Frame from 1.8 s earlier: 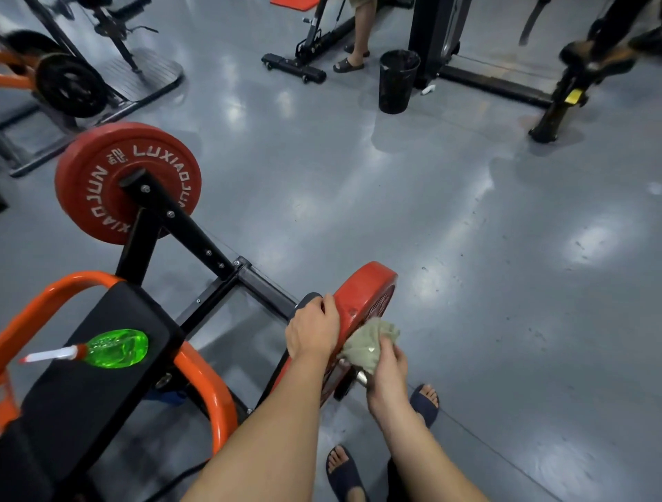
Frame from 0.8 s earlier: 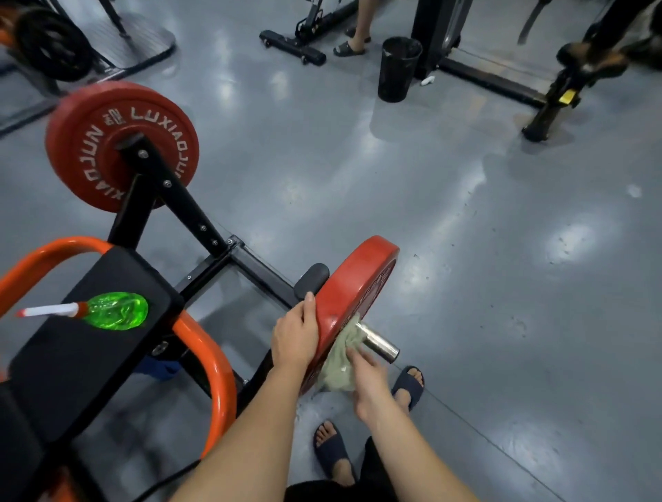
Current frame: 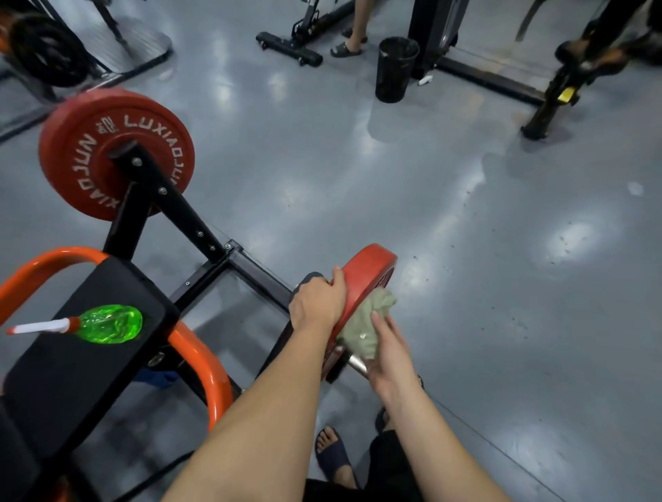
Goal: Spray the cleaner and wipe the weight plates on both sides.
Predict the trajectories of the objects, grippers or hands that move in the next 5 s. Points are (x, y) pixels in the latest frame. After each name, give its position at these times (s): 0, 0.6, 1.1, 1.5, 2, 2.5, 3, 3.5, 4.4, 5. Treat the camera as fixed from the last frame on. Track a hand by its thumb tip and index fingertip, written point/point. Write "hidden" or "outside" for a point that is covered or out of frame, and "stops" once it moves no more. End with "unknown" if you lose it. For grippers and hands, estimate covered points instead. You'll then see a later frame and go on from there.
pale green cloth: (364, 324) (387, 286) (369, 317) (349, 344) (353, 336) (395, 278) (378, 303) (380, 299) (361, 335) (374, 311)
red weight plate: (343, 313) (351, 303) (348, 307) (341, 312) (335, 325) (345, 309) (342, 305) (341, 302) (327, 333) (343, 313)
left hand: (336, 267)/(331, 291) (342, 263)/(337, 291) (338, 265)/(333, 289) (336, 270)/(331, 298) (290, 329)/(291, 322) (323, 272)/(309, 277) (326, 271)/(320, 275) (330, 270)/(329, 290) (275, 343)/(256, 317) (321, 276)/(318, 293)
right hand: (369, 316)/(370, 310) (394, 280)/(401, 273) (376, 308)/(382, 303) (353, 333)/(357, 328) (360, 331)/(361, 323) (405, 276)/(406, 269) (392, 294)/(387, 290) (392, 285)/(383, 290) (371, 323)/(369, 320) (382, 305)/(385, 300)

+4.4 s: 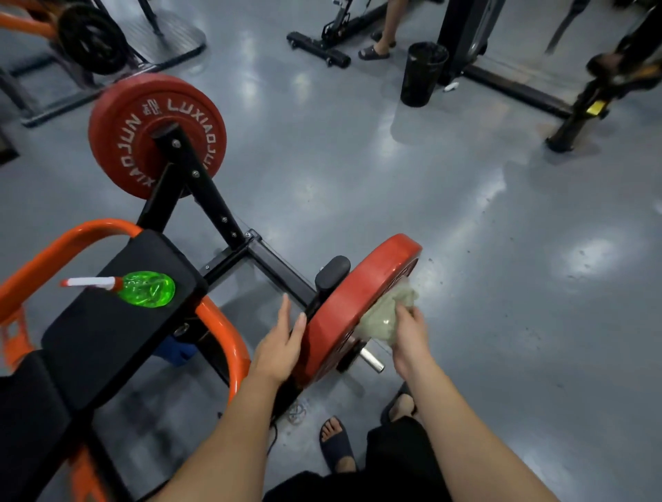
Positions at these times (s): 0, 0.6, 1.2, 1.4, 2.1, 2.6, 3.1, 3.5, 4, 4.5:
pale green cloth: (384, 316) (400, 292) (410, 279) (377, 318) (373, 329) (368, 335) (404, 282) (395, 311) (435, 256) (395, 216)
red weight plate: (354, 308) (366, 296) (369, 291) (368, 289) (354, 305) (369, 295) (373, 290) (369, 294) stops
left hand: (306, 312)/(287, 290) (352, 255)/(345, 273) (348, 261)/(347, 287) (347, 258)/(345, 291) (311, 315)/(318, 330) (371, 242)/(367, 259) (382, 238)/(370, 260) (385, 236)/(374, 264) (376, 236)/(369, 259) (366, 239)/(357, 263)
right hand: (395, 304)/(392, 303) (408, 286)/(411, 282) (415, 272)/(419, 272) (385, 309)/(386, 310) (383, 313)/(386, 312) (373, 326)/(377, 319) (406, 281)/(409, 275) (400, 304)/(395, 300) (443, 251)/(428, 239) (404, 207)/(379, 203)

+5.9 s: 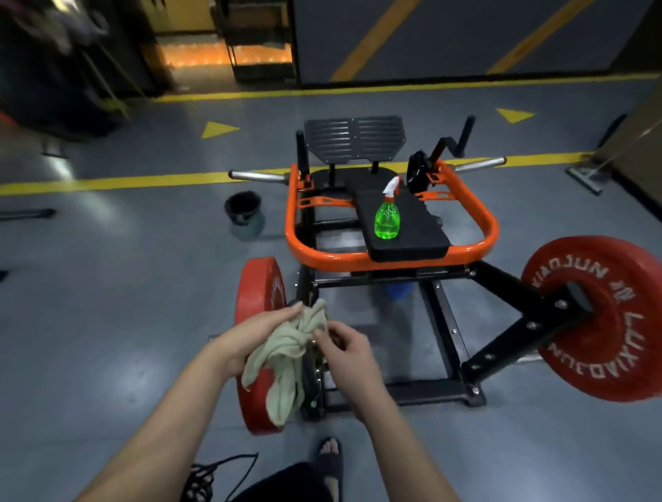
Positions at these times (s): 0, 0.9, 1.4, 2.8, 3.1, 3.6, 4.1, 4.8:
pale green cloth: (288, 352) (365, 228) (349, 225) (248, 316) (256, 314) (315, 263) (360, 225) (368, 228)
green spray bottle: (388, 216) (388, 216) (387, 216) (373, 342) (381, 344) (393, 286) (415, 220) (409, 223)
left hand: (307, 309)/(320, 322) (358, 209)/(369, 215) (336, 214)/(349, 214) (227, 304)/(247, 307) (239, 300)/(249, 302) (300, 245)/(307, 244) (351, 211)/(358, 212) (357, 214)/(363, 218)
right hand: (318, 332)/(308, 333) (399, 231)/(411, 222) (381, 194)/(404, 183) (319, 321)/(337, 339) (331, 314)/(347, 331) (380, 250)/(378, 249) (411, 190)/(408, 182) (420, 196)/(432, 193)

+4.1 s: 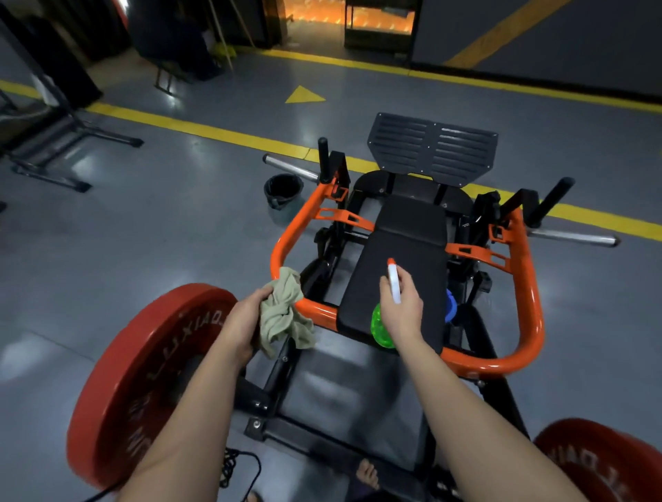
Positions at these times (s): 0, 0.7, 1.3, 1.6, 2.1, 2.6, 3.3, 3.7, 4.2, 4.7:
pale green cloth: (282, 313) (297, 316) (189, 358) (157, 348) (139, 431) (180, 368) (152, 382) (153, 360) (171, 349) (210, 318)
red weight plate: (150, 383) (150, 383) (150, 383) (150, 383) (161, 382) (164, 380) (166, 380) (163, 380) (168, 379) (188, 352)
left hand: (276, 290)/(290, 291) (288, 293)/(300, 298) (187, 347)/(193, 341) (55, 355)/(79, 350) (113, 343)/(124, 335) (110, 346)/(124, 344) (109, 344)/(126, 343) (110, 345)/(125, 346) (119, 334)/(132, 335) (153, 297)/(159, 312)
right hand: (386, 280)/(392, 266) (402, 289)/(425, 288) (184, 371)/(191, 347) (172, 354)/(166, 358) (154, 425)/(151, 416) (155, 400)/(169, 375) (145, 375)/(152, 370) (146, 356)/(155, 350) (170, 345)/(175, 342) (209, 317)/(208, 312)

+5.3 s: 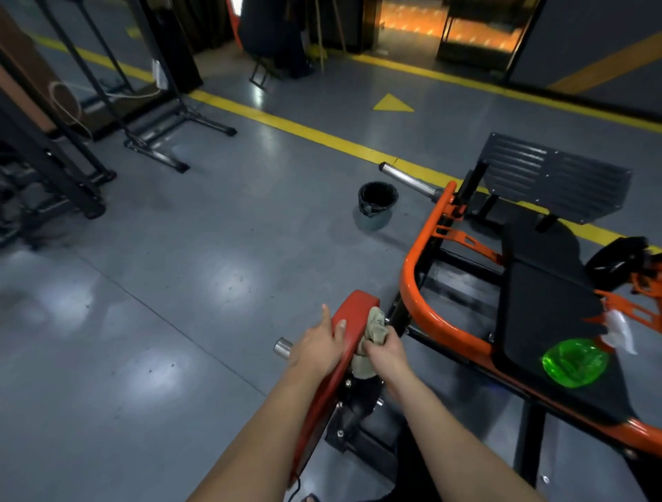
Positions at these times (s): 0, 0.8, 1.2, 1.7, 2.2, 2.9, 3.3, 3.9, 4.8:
pale green cloth: (369, 340) (354, 374) (358, 389) (351, 400) (351, 402) (348, 402) (337, 417) (355, 383) (366, 349)
red weight plate: (335, 373) (329, 380) (325, 380) (324, 382) (325, 382) (327, 382) (325, 382) stops
left hand: (342, 320)/(323, 302) (323, 352)/(318, 338) (323, 350)/(317, 335) (323, 349)/(319, 336) (325, 343)/(322, 333) (324, 346)/(321, 329) (328, 341)/(322, 334) (330, 337)/(322, 345) (326, 329)/(315, 351)
right hand: (365, 345)/(367, 331) (347, 378)/(352, 364) (350, 394)/(357, 380) (350, 407)/(351, 393) (346, 415)/(346, 406) (347, 403)/(343, 395) (334, 414)/(333, 411) (361, 366)/(356, 374) (359, 352)/(356, 347)

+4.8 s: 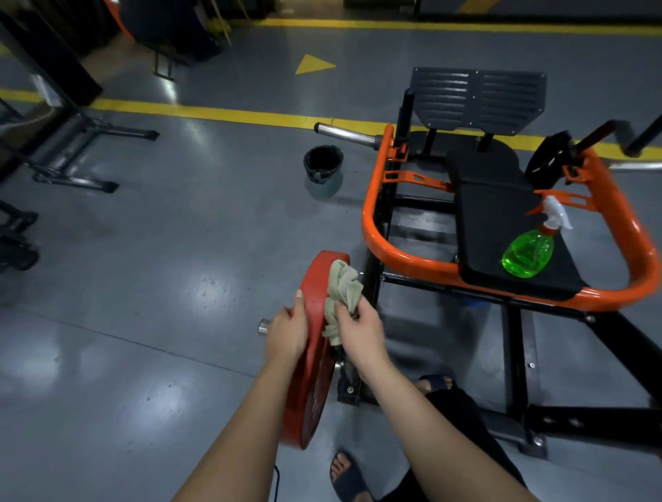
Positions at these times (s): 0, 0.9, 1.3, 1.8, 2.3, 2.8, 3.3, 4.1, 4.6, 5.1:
pale green cloth: (340, 297) (346, 323) (342, 331) (343, 322) (344, 330) (332, 372) (329, 383) (329, 364) (335, 382) (328, 406)
left hand: (299, 293)/(296, 318) (301, 285)/(296, 308) (301, 283)/(291, 298) (303, 282)/(283, 291) (311, 267)/(287, 274) (297, 302)/(294, 321) (295, 304)/(296, 324) (298, 290)/(302, 326) (308, 272)/(294, 299) (293, 313)/(295, 333)
right hand: (335, 302)/(330, 298) (348, 327)/(343, 322) (337, 340)/(334, 336) (336, 330)/(333, 326) (342, 337)/(338, 331) (332, 377)/(330, 369) (326, 399)/(317, 383) (330, 370)/(326, 365) (339, 397)/(337, 398) (334, 413)/(326, 402)

